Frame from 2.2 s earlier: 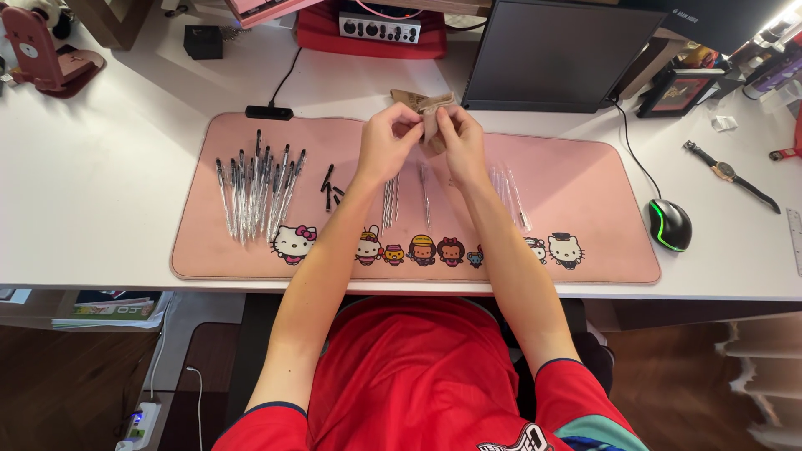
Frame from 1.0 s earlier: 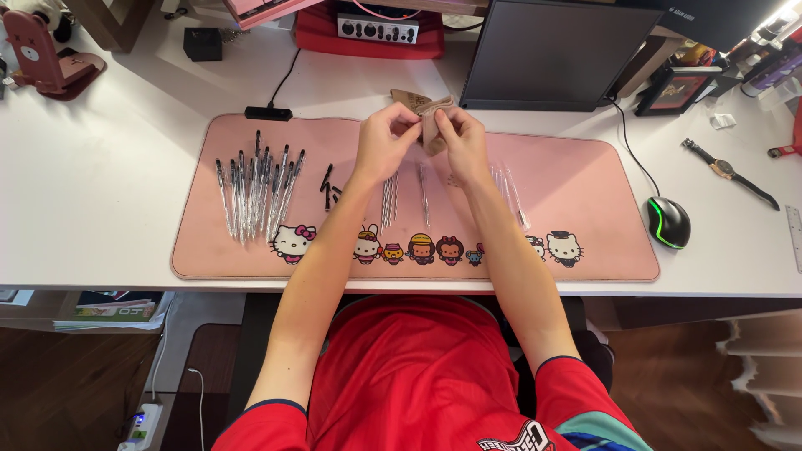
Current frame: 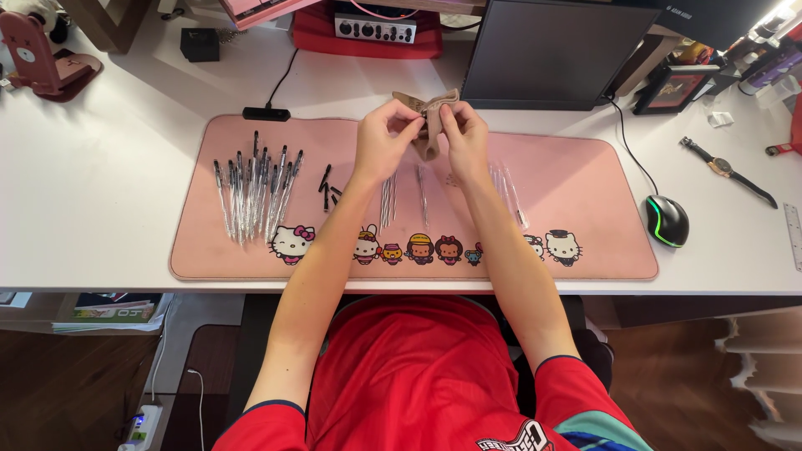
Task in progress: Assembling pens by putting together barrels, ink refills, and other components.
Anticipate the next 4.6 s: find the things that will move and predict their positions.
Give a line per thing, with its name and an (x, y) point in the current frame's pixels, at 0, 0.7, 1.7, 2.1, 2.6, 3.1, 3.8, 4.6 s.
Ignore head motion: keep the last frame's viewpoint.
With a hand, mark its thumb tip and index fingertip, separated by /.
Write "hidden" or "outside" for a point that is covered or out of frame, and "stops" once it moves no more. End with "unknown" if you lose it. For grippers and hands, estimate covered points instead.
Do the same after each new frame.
black pen cap: (422, 116) (406, 102) hidden hidden hidden hidden hidden hidden
left hand: (421, 121)/(421, 116) (402, 97)/(405, 92) (429, 131)/(423, 120) (423, 122)/(421, 122) (424, 116)/(419, 127) (422, 113)/(417, 126) (421, 109)/(414, 131) (427, 116)/(423, 134)

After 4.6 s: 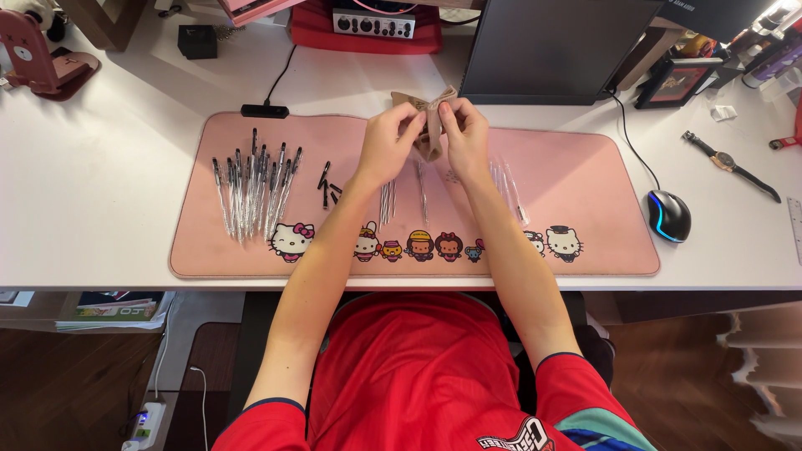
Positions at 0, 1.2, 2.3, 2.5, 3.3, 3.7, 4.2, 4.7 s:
black pen cap: hidden hidden hidden hidden (404, 100) (400, 95) (417, 113) (426, 112)
left hand: (426, 112)/(423, 131) (417, 109)/(419, 129) (419, 110)/(425, 136) (422, 112)/(424, 128) (414, 103)/(415, 100) (399, 91)/(402, 90) (425, 117)/(419, 110) (429, 125)/(425, 116)
right hand: (443, 101)/(439, 118) (434, 105)/(436, 117) (438, 106)/(439, 115) (437, 106)/(438, 113) (426, 111)/(430, 120) (433, 108)/(434, 117) (435, 106)/(433, 113) (448, 101)/(442, 110)

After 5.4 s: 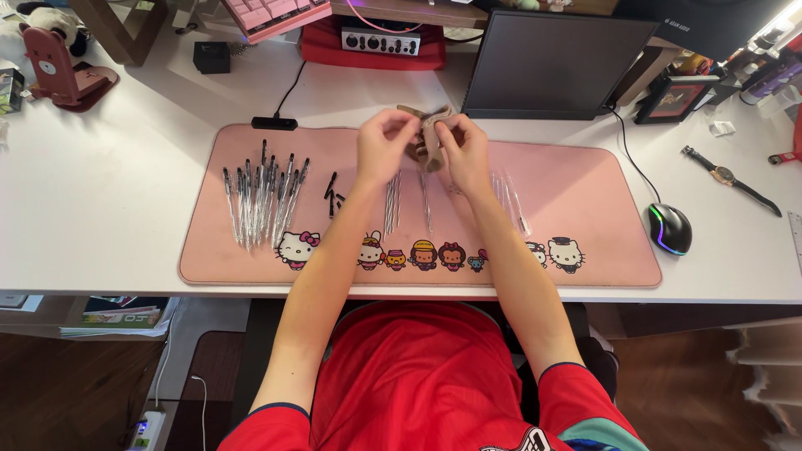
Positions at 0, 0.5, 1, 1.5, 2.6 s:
brown cloth: (430, 138) (423, 133) (409, 140) (422, 145) (422, 145)
black pen cap: (417, 121) (395, 88) (400, 98) (424, 130) (463, 140)
left hand: (418, 121)/(417, 116) (385, 103)/(383, 105) (390, 103)/(385, 94) (427, 131)/(429, 119) (425, 179)/(421, 164)
right hand: (436, 122)/(438, 133) (433, 99)/(430, 99) (419, 135)/(415, 125) (424, 137)/(425, 128) (467, 123)/(467, 115)

